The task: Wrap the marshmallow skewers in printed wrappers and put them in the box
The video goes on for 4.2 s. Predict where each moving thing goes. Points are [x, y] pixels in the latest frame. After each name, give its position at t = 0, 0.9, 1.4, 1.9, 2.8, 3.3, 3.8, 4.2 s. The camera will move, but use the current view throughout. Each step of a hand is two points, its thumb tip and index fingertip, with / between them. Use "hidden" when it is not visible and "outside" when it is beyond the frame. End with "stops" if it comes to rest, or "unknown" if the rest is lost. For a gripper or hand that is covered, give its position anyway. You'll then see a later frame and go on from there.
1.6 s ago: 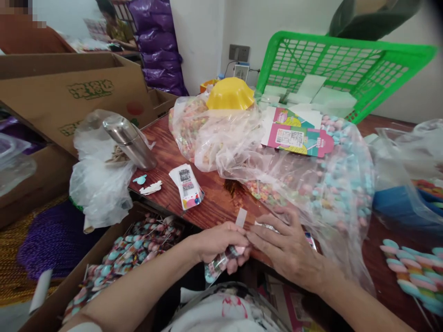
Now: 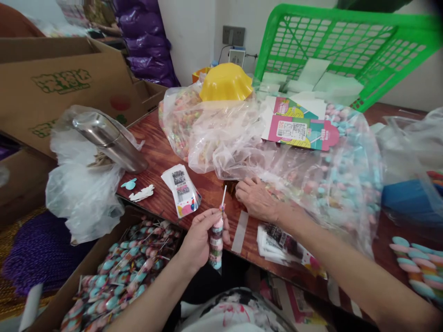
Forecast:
wrapped marshmallow skewer: [216, 242] [274, 259] [310, 277] [306, 275] [310, 273] [327, 329] outside hidden
gold twist tie: hidden [293, 246] [313, 241] [312, 246] [322, 260] [348, 319] hidden hidden
left hand: [225, 213]/[224, 220] [295, 238]/[291, 245] [324, 254]/[320, 264] [327, 261]/[320, 272] [337, 280]/[328, 293] outside outside [372, 286]/[354, 281]
right hand: [243, 197]/[241, 202] [299, 248]/[297, 253] [337, 267]/[323, 248] [333, 263]/[324, 268] [325, 278]/[328, 289] outside outside [357, 287]/[342, 288]

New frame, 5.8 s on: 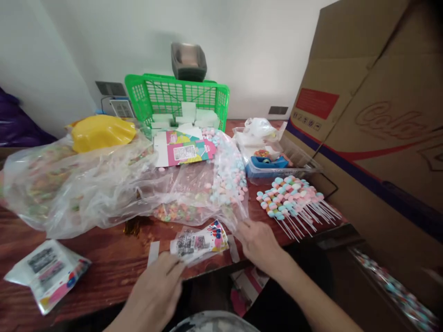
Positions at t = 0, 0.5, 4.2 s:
left hand: [173, 275]/[185, 268] [200, 249]/[207, 245] [198, 244]/[199, 249]
right hand: [242, 230]/[239, 235] [283, 220]/[284, 222] unknown

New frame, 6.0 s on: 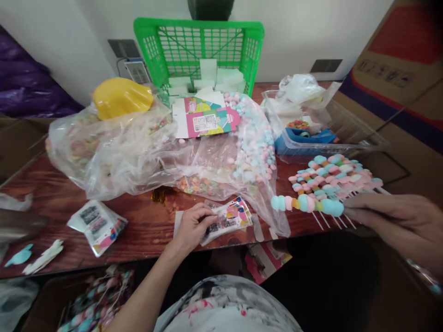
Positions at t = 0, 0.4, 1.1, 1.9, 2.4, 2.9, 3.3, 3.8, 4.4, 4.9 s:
marshmallow skewer with blue ends: [307, 204] [258, 219] [255, 232] [240, 243] [242, 250] [230, 271] [228, 245] [223, 235] [223, 248] [220, 255]
printed clear wrapper: [225, 219] [219, 220] [222, 229] [228, 245] [240, 251] [230, 271] [228, 245] [223, 235] [223, 248] [220, 255]
left hand: [218, 217]/[218, 219] [218, 220]/[221, 222] [237, 240]/[239, 215] [258, 262]/[246, 247] [266, 275]/[259, 261] [250, 244]/[256, 232] [239, 226]/[236, 215] [221, 215]/[220, 198] [219, 222]/[223, 224] [228, 226]/[232, 234]
right hand: [344, 206]/[346, 206] [291, 228]/[285, 229] [293, 245]/[281, 241] [278, 247]/[264, 250] [254, 254]/[251, 257] [273, 233]/[266, 243] [245, 233]/[237, 236] [229, 217]/[223, 218] [222, 219]/[217, 220] [228, 217]/[227, 216]

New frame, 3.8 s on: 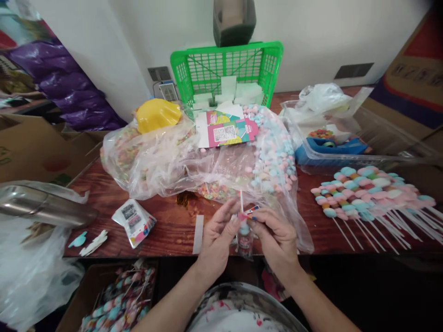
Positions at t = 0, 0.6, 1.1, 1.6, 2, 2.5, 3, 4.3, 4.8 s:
marshmallow skewer with blue ends: [244, 240] [245, 252] [241, 259] [211, 279] [196, 278] [182, 276] [162, 270] [221, 240] [227, 264]
printed clear wrapper: [244, 240] [245, 252] [241, 259] [209, 282] [195, 279] [182, 276] [162, 270] [221, 240] [227, 264]
gold twist tie: hidden hidden hidden hidden hidden hidden hidden [227, 223] [245, 241]
left hand: [243, 220]/[241, 204] [241, 227]/[245, 229] [249, 232]/[252, 241] [235, 254]/[234, 268] [224, 257]/[225, 267] [202, 256]/[203, 265] [169, 241]/[175, 246] [228, 225]/[229, 235] [249, 248]/[243, 254]
right hand: [251, 223]/[245, 224] [243, 225]/[239, 224] [249, 224]/[247, 222] [245, 252]/[229, 248] [228, 244]/[232, 254] [210, 244]/[213, 253] [203, 194]/[203, 198] [238, 231]/[237, 226] [247, 254]/[258, 257]

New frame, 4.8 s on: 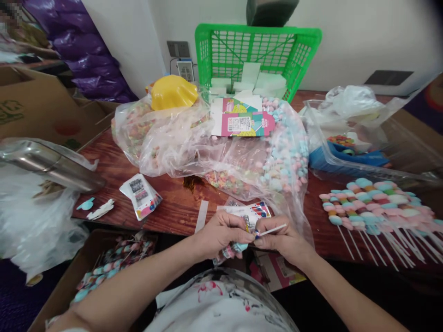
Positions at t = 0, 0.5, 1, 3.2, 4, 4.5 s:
marshmallow skewer with blue ends: [232, 249] [235, 278] [235, 279] hidden hidden hidden
printed clear wrapper: [232, 249] [235, 278] [235, 279] hidden hidden hidden
gold twist tie: [252, 231] [264, 265] hidden hidden hidden hidden
printed clear wrapper: [244, 215] [244, 215] [244, 215] [244, 215] [244, 215] [252, 213]
left hand: [257, 238]/[248, 243] [268, 289]/[263, 280] [269, 310]/[270, 296] unknown
right hand: [254, 243]/[263, 248] [284, 287]/[262, 291] [273, 306]/[265, 306] [252, 263]/[242, 264] outside/[434, 239] outside

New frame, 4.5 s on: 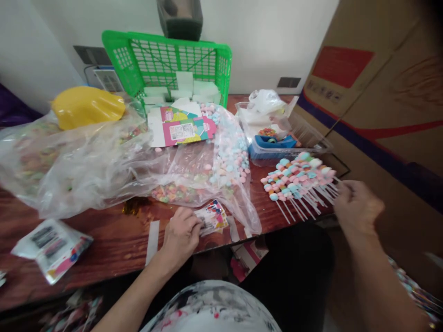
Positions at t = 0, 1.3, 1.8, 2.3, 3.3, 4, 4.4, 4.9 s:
marshmallow skewer with pink ends: hidden hidden [282, 212] [263, 217] [221, 230] [214, 234] [218, 241] [212, 248]
printed clear wrapper: [206, 219] [205, 224] [203, 224] [205, 226] [199, 227] [198, 237] [210, 247] [211, 249]
left hand: [201, 223]/[202, 231] [201, 228]/[201, 231] [201, 230]/[202, 230] [200, 224]/[202, 228] [205, 237]/[207, 225] [225, 256]/[217, 238] [237, 277]/[228, 257] [229, 245]/[233, 234]

